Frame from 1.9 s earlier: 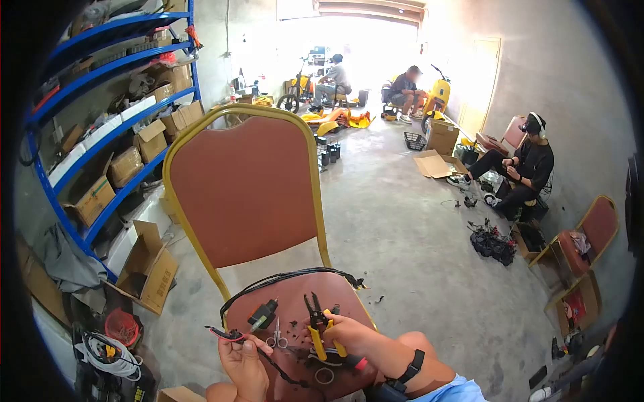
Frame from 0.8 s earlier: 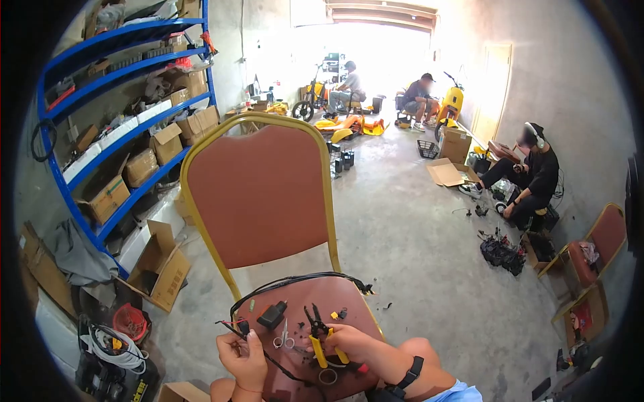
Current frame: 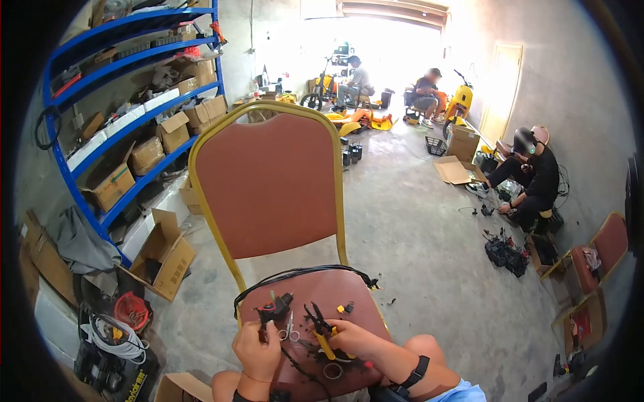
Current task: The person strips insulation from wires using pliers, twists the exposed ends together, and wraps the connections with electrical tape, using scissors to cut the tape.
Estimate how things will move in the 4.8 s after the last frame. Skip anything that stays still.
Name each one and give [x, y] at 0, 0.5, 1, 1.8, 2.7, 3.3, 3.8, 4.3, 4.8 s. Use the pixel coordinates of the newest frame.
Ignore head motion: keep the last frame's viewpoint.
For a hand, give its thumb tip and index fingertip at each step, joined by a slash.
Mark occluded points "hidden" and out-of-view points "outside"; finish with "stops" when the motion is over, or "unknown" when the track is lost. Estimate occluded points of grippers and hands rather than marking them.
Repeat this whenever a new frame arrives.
yellow-handled wire stripper pliers: [323, 330] [319, 336] [315, 338] [317, 337] [317, 341] [315, 332] [327, 329] stops
black cable with connector and wire ends: [266, 317] [268, 314] [274, 317] [276, 317] [280, 318] [281, 322] [283, 318] [300, 324] [307, 328]
left hand: [270, 324]/[263, 328] [273, 324]/[264, 328] [278, 325]/[270, 328] [280, 325]/[272, 326] [285, 326]/[276, 326] [287, 323]/[280, 321] [290, 325]/[298, 323] [305, 332]/[313, 333] [311, 343]/[306, 330]
right hand: [325, 344]/[310, 331] [326, 347]/[311, 332] [328, 350]/[310, 330] [326, 347]/[311, 329] [323, 348]/[311, 335] [325, 346]/[307, 327] [339, 338]/[318, 316] [345, 338]/[328, 320] [346, 340]/[332, 322]

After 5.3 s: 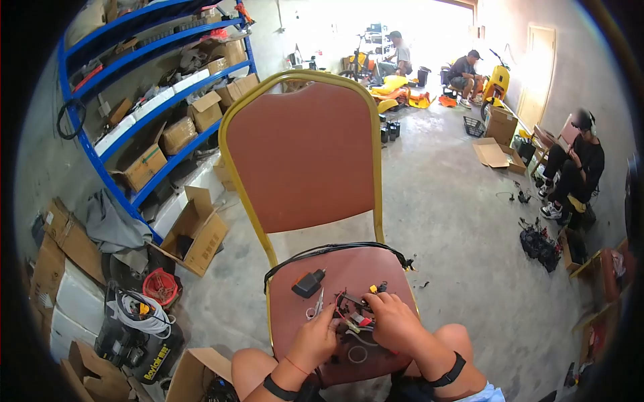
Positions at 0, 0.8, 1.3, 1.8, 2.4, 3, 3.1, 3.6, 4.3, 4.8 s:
yellow-handled wire stripper pliers: [364, 308] [360, 310] [356, 311] [361, 309] [359, 310] [358, 312] [358, 312] [356, 318] [350, 323] [346, 320]
black cable with connector and wire ends: [335, 312] [344, 321] [345, 321] [350, 322] [348, 321] [344, 324] [346, 324] [335, 325] [328, 322] [326, 329]
left hand: [336, 321]/[334, 303] [338, 330]/[343, 311] [339, 336]/[340, 313] [341, 339]/[343, 312] [343, 334]/[344, 315] [355, 330]/[341, 314] [355, 329]/[342, 313] [350, 324]/[336, 314] [342, 319]/[333, 312] [339, 322]/[332, 314]
right hand: [382, 320]/[367, 297] [368, 325]/[350, 306] [374, 322]/[356, 298] [375, 320]/[358, 297] [364, 318]/[355, 299] [367, 320]/[359, 301] [367, 321]/[359, 301] [362, 328]/[357, 312] [353, 333]/[349, 321] [345, 330]/[344, 309]

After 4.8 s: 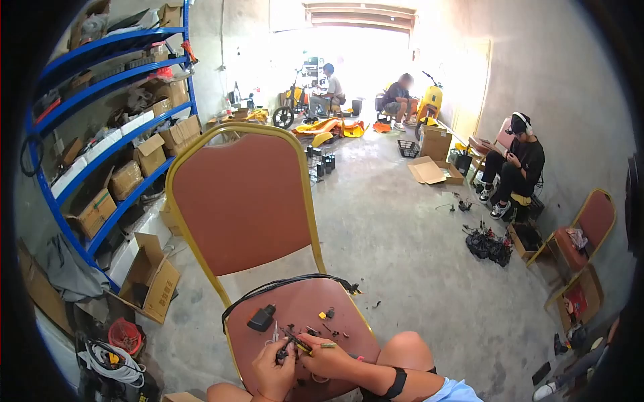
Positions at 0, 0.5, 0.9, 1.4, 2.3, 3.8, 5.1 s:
yellow-handled wire stripper pliers: [301, 345] [305, 345] [310, 347] [310, 347] [309, 345] [307, 340] [320, 371]
black cable with connector and wire ends: [283, 354] [288, 357] [291, 361] [291, 360] [288, 355] [293, 355] [259, 346]
left hand: [293, 346]/[285, 340] [295, 353]/[290, 343] [299, 351]/[294, 345] [300, 350]/[294, 346] [297, 348]/[292, 342] [298, 347]/[295, 342] [272, 333]/[268, 330]
right hand: [301, 353]/[296, 335] [304, 357]/[301, 339] [308, 355]/[302, 338] [307, 355]/[300, 340] [309, 357]/[299, 344] [309, 348]/[308, 347] [336, 388]/[311, 355]

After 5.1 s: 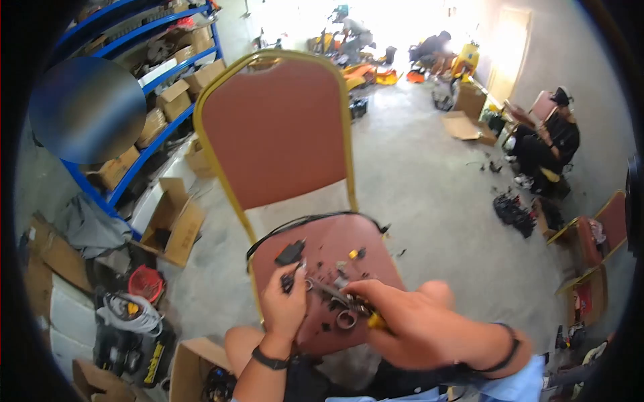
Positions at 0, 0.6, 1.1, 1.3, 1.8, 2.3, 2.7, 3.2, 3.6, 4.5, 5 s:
yellow-handled wire stripper pliers: [360, 310] hidden hidden hidden hidden hidden [335, 257] [349, 259] [353, 260] [353, 263] [349, 268]
black cable with connector and wire ends: [288, 282] [270, 297] [269, 311] [272, 308] [277, 302] [278, 297] [283, 287] [289, 276] [302, 265] [311, 271] [308, 273]
left hand: [303, 268]/[299, 265] [286, 286]/[283, 280] [284, 301]/[281, 297] [288, 300]/[287, 297] [294, 295]/[292, 292] [291, 291]/[288, 288] [297, 285]/[291, 272] [300, 278]/[298, 259] [310, 271]/[309, 257] [314, 275]/[310, 263] [313, 275]/[306, 264]
right hand: [376, 332]/[353, 290] outside outside outside outside outside [321, 281]/[314, 251] [345, 279]/[329, 263] [348, 280]/[333, 257] [354, 273]/[338, 246] [345, 279]/[333, 259]

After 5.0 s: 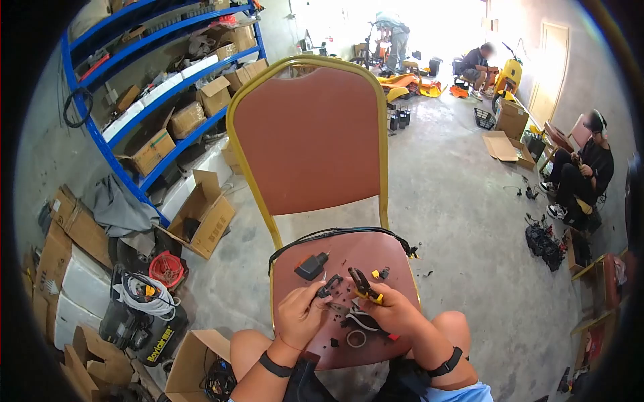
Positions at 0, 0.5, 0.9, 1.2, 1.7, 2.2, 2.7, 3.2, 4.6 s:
yellow-handled wire stripper pliers: [367, 291] [367, 288] [360, 289] [358, 290] [357, 290] [356, 291] [357, 292] [357, 296] [357, 307]
black cable with connector and wire ends: [324, 291] [328, 285] [333, 289] [335, 290] [338, 289] [340, 292] [340, 294] [340, 294] [338, 301]
left hand: [328, 295]/[324, 282] [332, 294]/[328, 282] [341, 296]/[339, 283] [341, 297]/[340, 284] [344, 298]/[341, 290] [344, 301]/[343, 291] [346, 303]/[343, 298] [345, 304]/[335, 307] [337, 311]/[329, 309]
right hand: [361, 303]/[352, 281] [374, 298]/[362, 268] [372, 296]/[363, 268] [375, 301]/[364, 268] [373, 305]/[364, 270] [368, 306]/[364, 270] [365, 303]/[362, 269] [362, 301]/[360, 279] [360, 316]/[349, 297]

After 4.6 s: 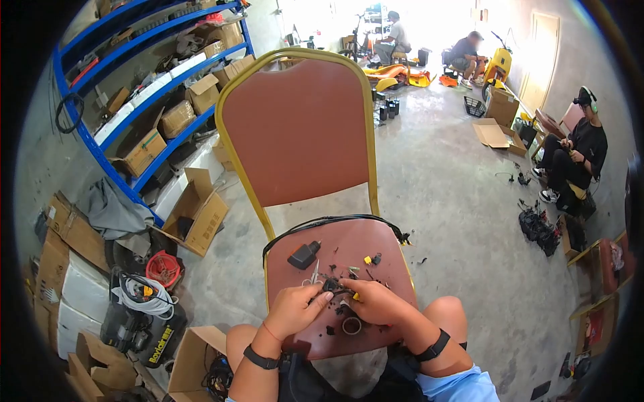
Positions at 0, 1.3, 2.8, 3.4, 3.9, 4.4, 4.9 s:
yellow-handled wire stripper pliers: [350, 292] [345, 297] [344, 298] [356, 281] [347, 277] [339, 293] [341, 292]
black cable with connector and wire ends: [330, 286] [330, 291] [331, 292] [321, 274] [314, 263] stops
left hand: [330, 296]/[322, 295] [327, 297]/[318, 303] [327, 297]/[317, 303] [320, 279]/[322, 272] [314, 274]/[315, 263] stops
right hand: [353, 302]/[341, 282] [349, 304]/[346, 291] [347, 306]/[347, 296] [347, 290]/[340, 290] [347, 300]/[331, 281] [347, 313]/[326, 296] [350, 308]/[334, 290]

